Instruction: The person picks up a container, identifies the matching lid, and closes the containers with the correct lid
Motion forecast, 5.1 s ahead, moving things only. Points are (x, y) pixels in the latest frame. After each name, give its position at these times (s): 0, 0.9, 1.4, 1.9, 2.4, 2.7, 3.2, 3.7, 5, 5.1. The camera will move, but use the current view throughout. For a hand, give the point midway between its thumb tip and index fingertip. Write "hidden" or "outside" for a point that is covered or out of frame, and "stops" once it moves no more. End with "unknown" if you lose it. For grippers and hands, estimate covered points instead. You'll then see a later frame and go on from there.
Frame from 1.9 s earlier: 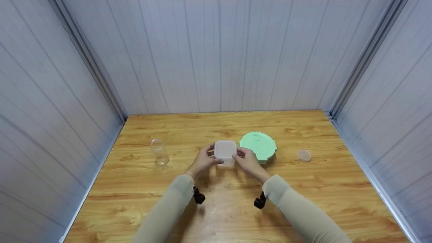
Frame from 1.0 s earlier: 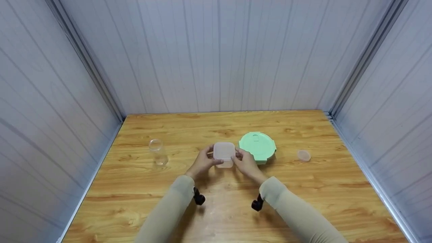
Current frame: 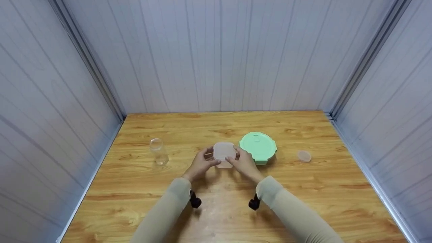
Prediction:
left hand: (215, 152) (205, 161) (201, 162) (193, 164) (185, 165) (179, 166) (170, 166) (160, 162) (157, 151) (157, 150)

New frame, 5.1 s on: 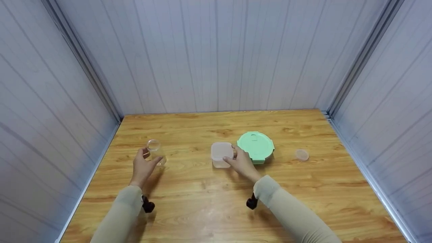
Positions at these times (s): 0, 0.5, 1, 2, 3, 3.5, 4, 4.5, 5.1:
clear cylindrical jar: (156, 153) (156, 153) (158, 154) (166, 157) (176, 159) (185, 161) (195, 164) (202, 165) (209, 168)
left hand: (154, 151) (155, 149) (156, 150) (165, 151) (176, 155) (184, 159) (194, 163) (202, 163) (209, 164)

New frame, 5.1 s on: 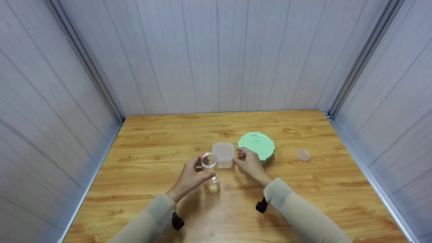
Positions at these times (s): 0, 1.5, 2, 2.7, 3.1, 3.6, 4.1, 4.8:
clear cylindrical jar: (211, 168) (235, 176) (237, 180) (239, 182) stops
left hand: (210, 164) (234, 173) (237, 177) (237, 179) (237, 181) stops
right hand: (232, 152) (252, 153) (258, 152) (267, 150) (272, 150) (278, 150) (282, 149) (288, 147)

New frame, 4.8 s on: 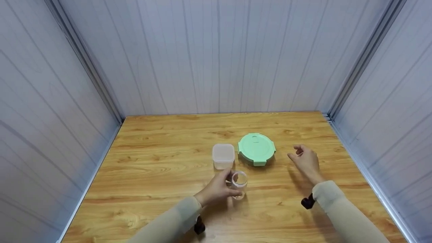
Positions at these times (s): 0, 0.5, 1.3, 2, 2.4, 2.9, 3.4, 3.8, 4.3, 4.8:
right hand: (289, 149) (292, 150) (298, 152) stops

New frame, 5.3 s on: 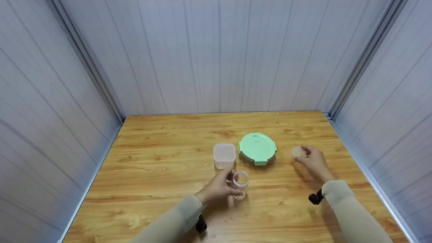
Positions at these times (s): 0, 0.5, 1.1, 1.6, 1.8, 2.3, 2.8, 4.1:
small round translucent lid: (298, 152) (296, 151) (293, 150) (289, 150) (288, 151) (285, 152) (280, 154) (266, 159)
right hand: (296, 150) (293, 149) (290, 148) (287, 148) (285, 149) (283, 150) (276, 152) (262, 158)

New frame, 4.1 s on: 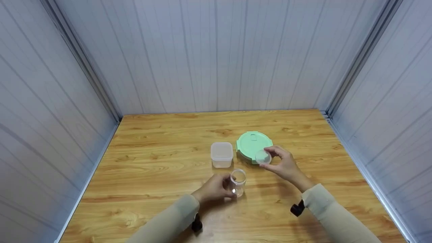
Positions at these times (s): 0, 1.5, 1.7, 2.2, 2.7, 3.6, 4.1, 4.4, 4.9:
small round translucent lid: (263, 157) (249, 164) (248, 165) (244, 169) (240, 172) stops
right hand: (259, 157) (245, 163) (244, 165) (240, 169) (236, 172) (234, 175) stops

